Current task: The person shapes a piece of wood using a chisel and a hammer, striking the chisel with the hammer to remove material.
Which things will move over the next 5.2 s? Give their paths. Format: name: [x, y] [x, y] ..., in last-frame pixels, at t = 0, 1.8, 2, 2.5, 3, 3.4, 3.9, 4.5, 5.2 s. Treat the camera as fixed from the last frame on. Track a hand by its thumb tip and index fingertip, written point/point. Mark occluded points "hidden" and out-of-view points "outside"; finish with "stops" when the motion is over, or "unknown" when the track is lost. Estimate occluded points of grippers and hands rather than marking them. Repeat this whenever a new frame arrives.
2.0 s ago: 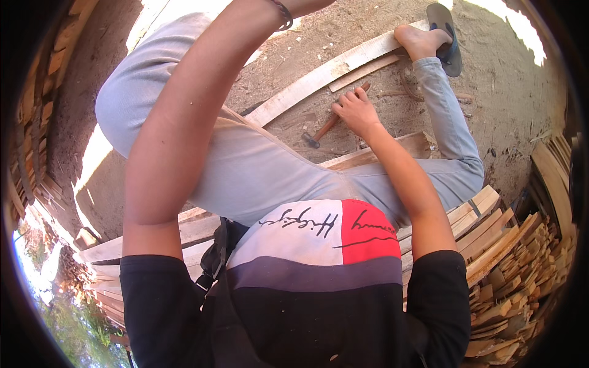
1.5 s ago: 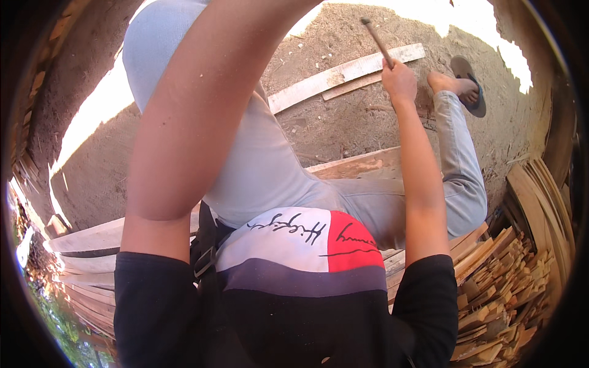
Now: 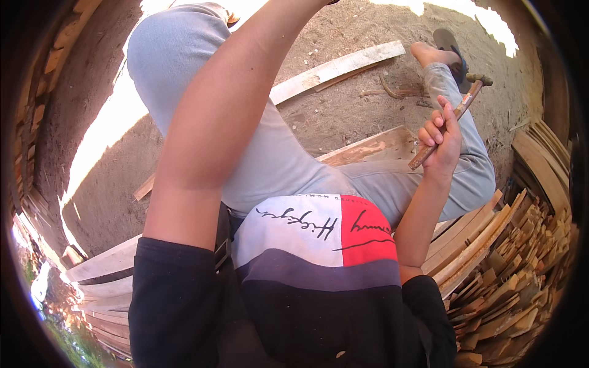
wooden-handled hammer: [456, 115] [417, 99] [417, 100] [416, 97] [414, 81] [412, 82] [425, 110] [429, 100] [425, 91]
blue-handled chisel: hidden [311, 65] [310, 65] [334, 52] [356, 42] [348, 42] [310, 66] stops
left hand: outside [369, 29]/[354, 45] [366, 28]/[351, 44] [370, 38]/[352, 52] [362, 44]/[347, 54] stops
right hand: [448, 104]/[440, 95] [408, 90]/[398, 86] [408, 90]/[399, 85] [414, 88]/[408, 85] [423, 68]/[411, 64] [422, 66]/[409, 60] [426, 61]/[412, 58] [416, 49]/[406, 58] [402, 41]/[400, 56]

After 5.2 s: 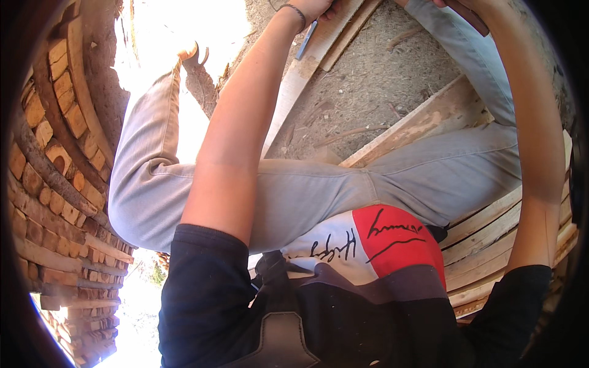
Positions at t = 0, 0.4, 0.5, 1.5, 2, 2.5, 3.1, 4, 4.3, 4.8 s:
wooden-handled hammer: [467, 14] [471, 16] [470, 12] [308, 142] [308, 142] [364, 66] [446, 14] [454, 37] [455, 38] [471, 50]
blue-handled chisel: [306, 39] [304, 40] [301, 42] [162, 138] hidden hidden [298, 21] [323, 51] stops
right hand: outside outside outside [348, 240]/[319, 236] [279, 330]/[252, 327] [365, 58]/[359, 51] [436, 12]/[432, 23] [453, 5]/[442, 20] [453, 5]/[442, 21] [470, 10]/[459, 26]

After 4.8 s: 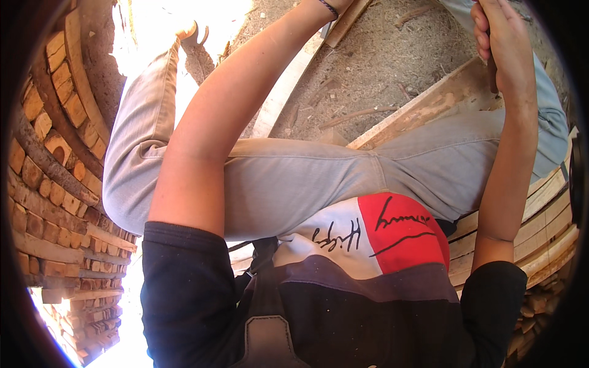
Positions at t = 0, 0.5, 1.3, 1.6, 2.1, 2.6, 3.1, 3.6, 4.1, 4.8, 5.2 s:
wooden-handled hammer: [486, 28] [484, 26] outside outside hidden outside outside outside outside [501, 35] [510, 56]
blue-handled chisel: [326, 30] [327, 30] outside outside [334, 9] [320, 35] [323, 23] [324, 28] stops
right hand: outside outside [488, 12]/outside outside outside unknown

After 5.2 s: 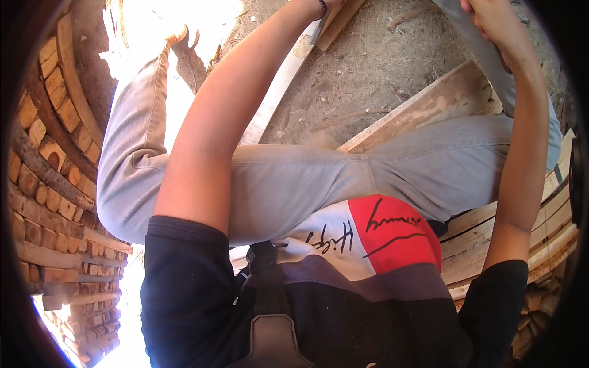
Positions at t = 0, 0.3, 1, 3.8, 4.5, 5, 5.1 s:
wooden-handled hammer: [504, 61] [491, 28] outside hidden outside outside outside
blue-handled chisel: [318, 32] [318, 25] [321, 27] [315, 28] [301, 19] [296, 19] [296, 19]

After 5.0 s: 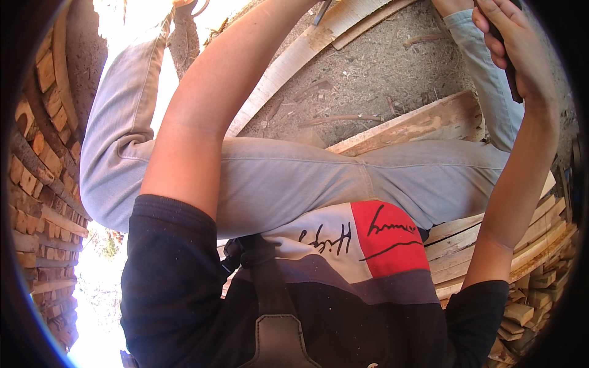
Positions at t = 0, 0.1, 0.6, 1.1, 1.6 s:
wooden-handled hammer: [502, 44] [503, 44] [505, 47] [512, 60] [516, 58]

